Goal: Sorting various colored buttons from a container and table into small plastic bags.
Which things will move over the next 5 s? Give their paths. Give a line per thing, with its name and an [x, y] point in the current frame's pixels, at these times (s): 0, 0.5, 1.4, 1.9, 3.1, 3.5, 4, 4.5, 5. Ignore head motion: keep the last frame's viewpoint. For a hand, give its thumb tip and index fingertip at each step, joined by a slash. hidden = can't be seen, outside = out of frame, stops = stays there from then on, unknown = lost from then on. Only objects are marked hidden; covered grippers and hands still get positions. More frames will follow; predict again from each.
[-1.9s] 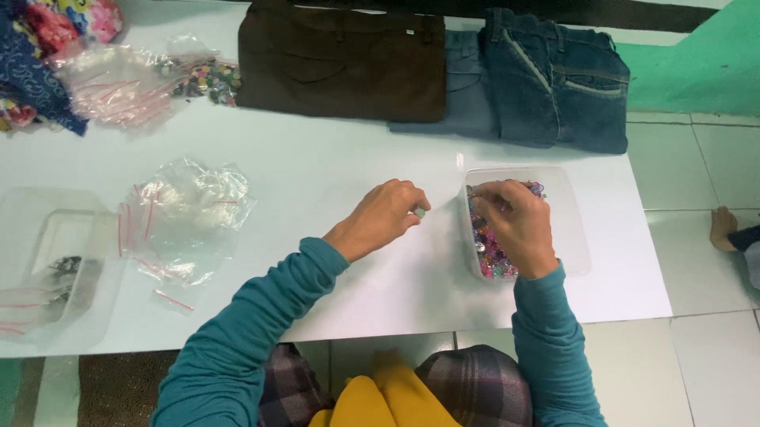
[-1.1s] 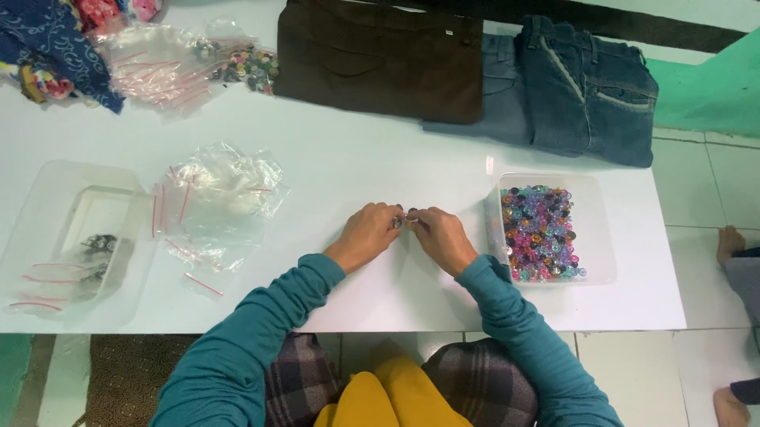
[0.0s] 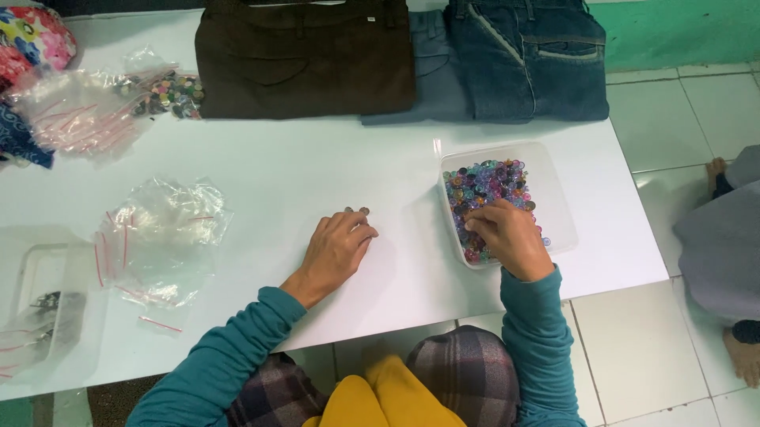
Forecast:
gray translucent button: hidden [412, 253] [365, 222] [354, 196] stops
shiny gray button: hidden hidden [494, 240] [373, 193] [364, 199] stops
left hand: [366, 239]/[373, 236] [423, 274]/[424, 245] [357, 224]/[365, 215] [349, 195]/[354, 190] [484, 233]/[485, 222] [479, 231]/[477, 225] stops
right hand: [471, 222]/[469, 219] [422, 260]/[408, 255] [504, 236]/[493, 229] [383, 187]/[377, 185] [511, 219]/[491, 215] [529, 207]/[511, 198] [530, 223]/[518, 217] [516, 235]/[507, 226] [497, 233]/[488, 226]

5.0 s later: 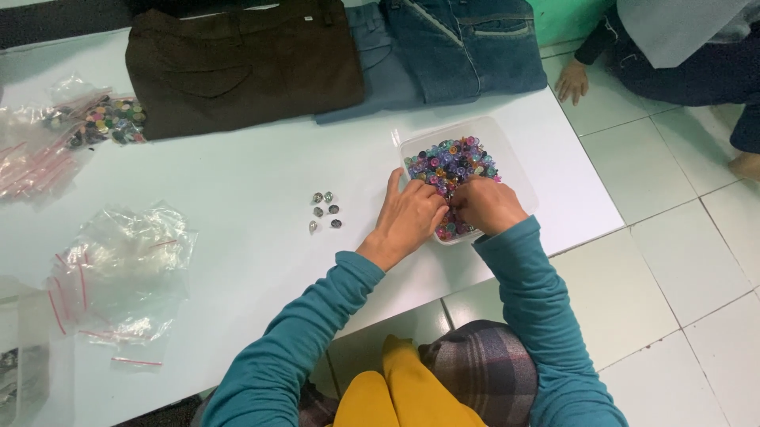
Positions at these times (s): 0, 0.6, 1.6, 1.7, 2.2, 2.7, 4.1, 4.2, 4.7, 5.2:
dark gray round button: hidden hidden [439, 189] [435, 183] [333, 160] [321, 184] stops
gray-brown round button: hidden hidden [448, 190] [445, 185] [343, 162] [337, 182] stops
left hand: [447, 208]/[441, 206] [449, 208]/[446, 200] [434, 191]/[439, 184] [432, 189]/[438, 182] [330, 165]/[335, 159] [318, 184]/[323, 181] [441, 194]/[444, 190] [448, 190]/[450, 180] [447, 192]/[453, 170] [431, 187]/[446, 169]
right hand: [462, 211]/[453, 206] [470, 199]/[465, 197] [450, 190]/[447, 186] [446, 189]/[441, 180] [353, 164]/[342, 160] [344, 181]/[337, 178] [475, 185]/[470, 178] [470, 187]/[467, 176] [465, 186]/[462, 175] [487, 194]/[482, 189]

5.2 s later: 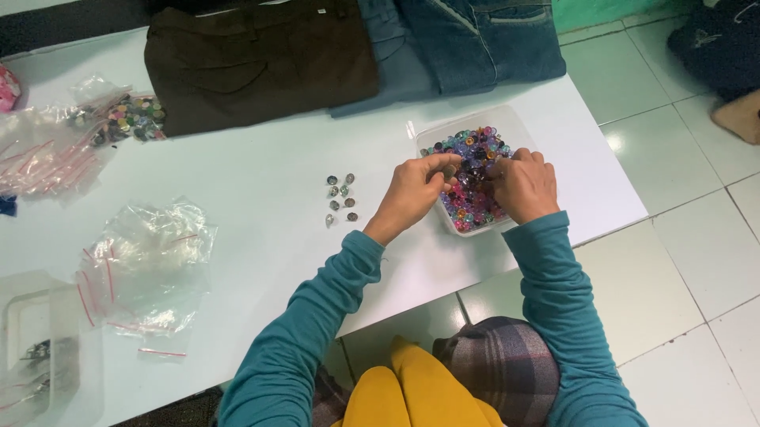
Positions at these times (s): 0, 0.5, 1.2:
right hand: [500, 184]/[495, 179] [472, 182]/[471, 178] [513, 175]/[503, 169]

